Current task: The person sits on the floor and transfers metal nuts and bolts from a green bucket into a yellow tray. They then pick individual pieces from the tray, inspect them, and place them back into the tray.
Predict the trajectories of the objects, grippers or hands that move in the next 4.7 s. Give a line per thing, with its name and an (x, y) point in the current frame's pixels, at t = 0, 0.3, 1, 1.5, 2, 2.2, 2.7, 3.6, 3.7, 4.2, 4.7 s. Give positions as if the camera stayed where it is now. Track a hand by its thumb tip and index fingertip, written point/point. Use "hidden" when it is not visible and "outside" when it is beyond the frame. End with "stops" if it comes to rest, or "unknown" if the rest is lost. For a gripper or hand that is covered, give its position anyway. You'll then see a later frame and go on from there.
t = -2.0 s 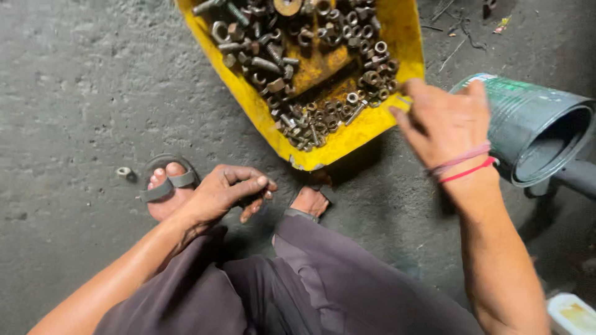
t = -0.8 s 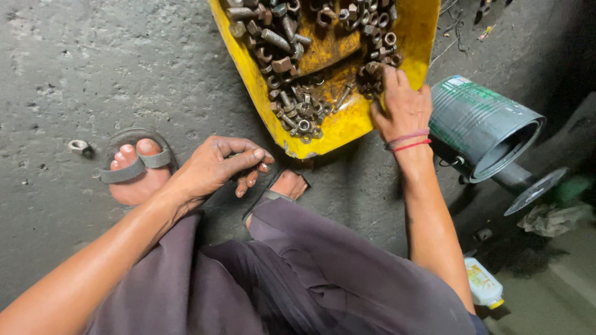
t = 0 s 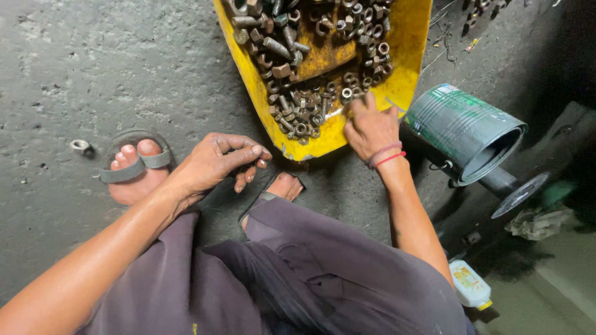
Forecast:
steel hex nut: hidden hidden (357, 101) (372, 113) (379, 84) hidden hidden hidden hidden hidden hidden
right hand: (352, 119)/(356, 108) (365, 106)/(374, 79) (348, 110)/(362, 99) (374, 108)/(385, 101) (368, 97)/(379, 85) (354, 110)/(361, 99) (365, 94)/(381, 81) (358, 120)/(372, 119) (370, 102)/(383, 99) (359, 112)/(373, 109) (355, 87)/(374, 74)

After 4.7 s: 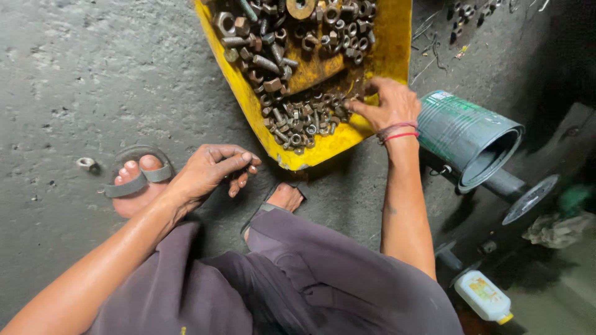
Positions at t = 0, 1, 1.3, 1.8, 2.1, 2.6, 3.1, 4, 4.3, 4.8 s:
pile of small nuts and bolts: (305, 119) (305, 119) (305, 119) (314, 109) (317, 111) (311, 115) (313, 110) (321, 103) (296, 121) (303, 113)
left hand: (249, 157)/(258, 166) (246, 154)/(255, 163) (246, 155)/(255, 163) (246, 157)/(255, 165) (245, 155)/(255, 163) (237, 150)/(248, 158) (236, 148)/(248, 157) (241, 150)/(252, 158) (239, 147)/(250, 155) (237, 143)/(248, 152)
right hand: (348, 98)/(366, 85) (356, 64)/(368, 64) (313, 108)/(316, 98) (292, 127)/(295, 107) (335, 114)/(346, 102) (301, 114)/(314, 102) (297, 120)/(307, 104) (268, 113)/(266, 94) (277, 80)/(285, 59) (291, 92)/(305, 79)

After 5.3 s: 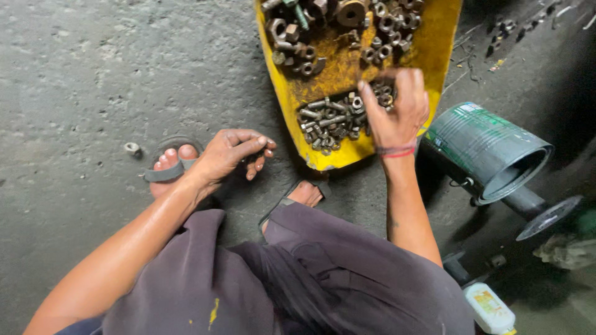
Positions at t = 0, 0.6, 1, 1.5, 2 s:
right hand: (354, 89)/(376, 81) (394, 83)/(404, 80) (381, 80)/(398, 74) (380, 69)/(397, 66) (396, 49)/(408, 34)

